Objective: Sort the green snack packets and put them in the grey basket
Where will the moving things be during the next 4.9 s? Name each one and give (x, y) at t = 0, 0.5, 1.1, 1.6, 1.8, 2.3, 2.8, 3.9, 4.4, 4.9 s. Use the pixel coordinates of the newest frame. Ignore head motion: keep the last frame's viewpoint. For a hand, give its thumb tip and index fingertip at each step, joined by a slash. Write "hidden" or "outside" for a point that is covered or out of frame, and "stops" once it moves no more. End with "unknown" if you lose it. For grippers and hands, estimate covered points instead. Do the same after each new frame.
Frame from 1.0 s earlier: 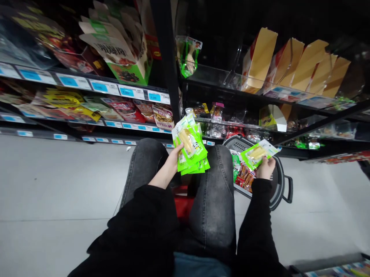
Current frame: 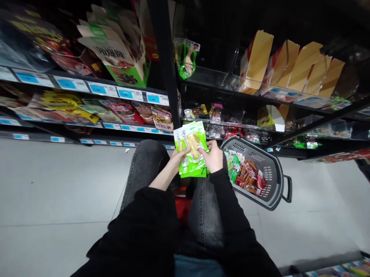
stack of green snack packets: (190, 152) (190, 153) (182, 146) (182, 145) (184, 147) (189, 156) (189, 155) (190, 155) (187, 152) (190, 157)
green snack packet: (195, 144) (199, 144) (212, 136) (199, 142) hidden hidden hidden hidden hidden hidden
green snack packet: hidden hidden (181, 141) (181, 140) (183, 141) (192, 147) (215, 137) hidden hidden hidden
left hand: (190, 149)/(190, 144) (191, 149)/(189, 143) (180, 146)/(179, 142) (180, 145)/(182, 141) (181, 146)/(182, 141) (190, 150)/(189, 145) (189, 149)/(189, 144) (190, 148)/(191, 147) (189, 146)/(189, 143) (190, 146)/(188, 143)
right hand: (199, 148)/(205, 144) (204, 145)/(207, 142) (217, 138)/(219, 138) (198, 146)/(199, 142) (195, 149)/(195, 145) (203, 142)/(203, 145) (218, 141)/(220, 139) unknown

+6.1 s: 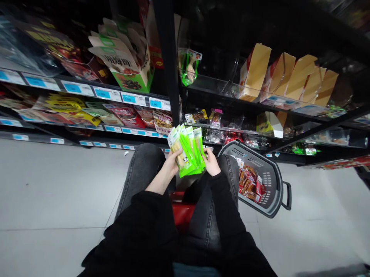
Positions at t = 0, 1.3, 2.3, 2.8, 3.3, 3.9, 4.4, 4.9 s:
stack of green snack packets: (187, 152) (191, 160) (191, 157) (191, 157) (193, 158) (191, 159) (187, 151) (188, 153)
green snack packet: (181, 152) (190, 157) (234, 154) (259, 162) (239, 164) hidden hidden hidden
green snack packet: hidden hidden hidden hidden hidden (192, 154) (215, 145) (196, 152)
left hand: (184, 150)/(182, 143) (194, 154)/(191, 150) (188, 150)/(187, 146) (188, 150)/(187, 147) (191, 152)/(188, 148) (191, 150)/(188, 148) (181, 145)/(185, 143) (185, 149)/(187, 145)
right hand: (201, 155)/(202, 154) (197, 156)/(200, 159) (230, 149)/(219, 150) (261, 165)/(259, 165) (242, 159)/(241, 160) (195, 156)/(201, 157) (216, 149)/(220, 150) (198, 158)/(197, 157)

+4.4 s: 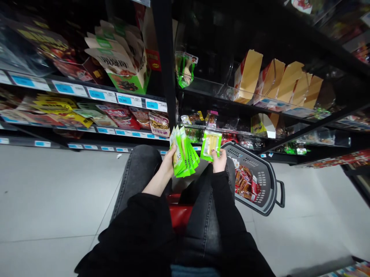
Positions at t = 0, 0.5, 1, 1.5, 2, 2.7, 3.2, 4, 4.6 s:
stack of green snack packets: (184, 152) (185, 154) (187, 158) (189, 160) (185, 155) (187, 156) (187, 157) (186, 160) (184, 157)
green snack packet: (211, 145) (192, 153) hidden hidden hidden hidden hidden hidden hidden
green snack packet: hidden hidden (186, 156) (190, 153) (223, 150) (250, 176) hidden hidden hidden
green snack packet: hidden hidden hidden hidden (183, 151) (185, 152) (186, 154) (198, 151) (214, 147)
left hand: (178, 146)/(181, 144) (182, 150)/(184, 146) (191, 157)/(185, 149) (185, 150)/(186, 149) (185, 151)/(186, 149) (186, 152)/(188, 149) (188, 153)/(188, 149) (190, 154)/(187, 149) (185, 154)/(185, 150)
right hand: (212, 150)/(216, 151) (195, 159)/(193, 158) (189, 162)/(196, 155) (201, 154)/(199, 155) (219, 150)/(215, 151) (255, 177)/(255, 178) unknown

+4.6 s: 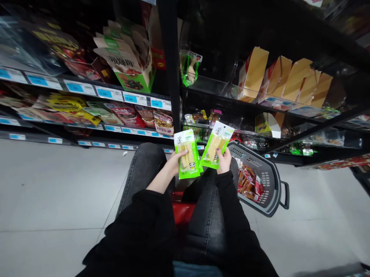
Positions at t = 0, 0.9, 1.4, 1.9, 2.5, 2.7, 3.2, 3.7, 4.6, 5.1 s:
stack of green snack packets: (187, 155) (191, 164) (192, 164) (192, 164) (192, 165) (192, 165) (192, 164) (191, 162) (190, 160) (190, 159)
green snack packet: (217, 145) (213, 148) (214, 149) (214, 149) (214, 149) (214, 149) (214, 149) (215, 150) (232, 159) (216, 155)
left hand: (188, 152)/(188, 149) (191, 161)/(192, 155) (192, 162)/(194, 156) (192, 163)/(194, 156) (192, 163)/(195, 156) (192, 163)/(195, 156) (193, 162)/(195, 156) (191, 161)/(194, 154) (190, 158)/(191, 153) (190, 157)/(191, 153)
right hand: (218, 148)/(219, 147) (214, 150)/(213, 147) (214, 150)/(214, 148) (215, 150)/(215, 147) (217, 150)/(215, 149) (218, 150)/(216, 149) (217, 150)/(217, 148) (218, 148)/(218, 145) (231, 149)/(226, 155) (222, 148)/(220, 149)

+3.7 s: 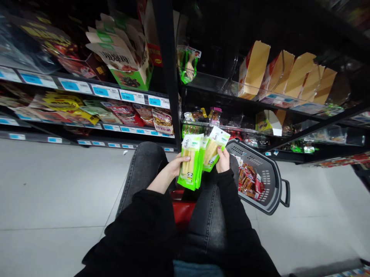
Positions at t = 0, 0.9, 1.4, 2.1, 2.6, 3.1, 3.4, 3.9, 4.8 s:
green snack packet: (214, 148) (233, 158) (216, 154) (204, 156) hidden hidden hidden hidden hidden
green snack packet: hidden hidden hidden (190, 157) (192, 156) (202, 152) (231, 154) (251, 162) hidden
left hand: (191, 160)/(193, 153) (190, 157)/(191, 152) (189, 157)/(190, 152) (193, 156)/(194, 151) (195, 154)/(194, 150) (193, 153)/(191, 148) stops
right hand: (218, 147)/(218, 144) (232, 147)/(226, 154) (222, 147)/(220, 147) (206, 151)/(206, 149) (196, 155)/(201, 158) (211, 150)/(209, 149) (227, 149)/(221, 150) (255, 162)/(254, 163) (197, 147)/(199, 148)

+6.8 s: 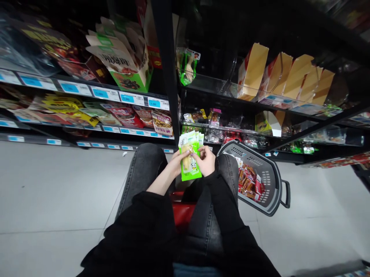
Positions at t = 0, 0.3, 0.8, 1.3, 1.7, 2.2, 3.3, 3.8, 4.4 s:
green snack packet: (190, 160) (192, 154) (206, 148) (233, 153) (255, 164) (239, 165) hidden hidden hidden
green snack packet: hidden hidden hidden (188, 153) (189, 153) (192, 156) (227, 155) (221, 149) (218, 146)
right hand: (195, 153)/(199, 151) (196, 152)/(199, 157) (212, 147)/(212, 147) (230, 144)/(222, 147) (263, 164)/(260, 162) (246, 162)/(245, 162) (227, 146)/(221, 147) (228, 145)/(223, 146) (227, 146)/(223, 145)

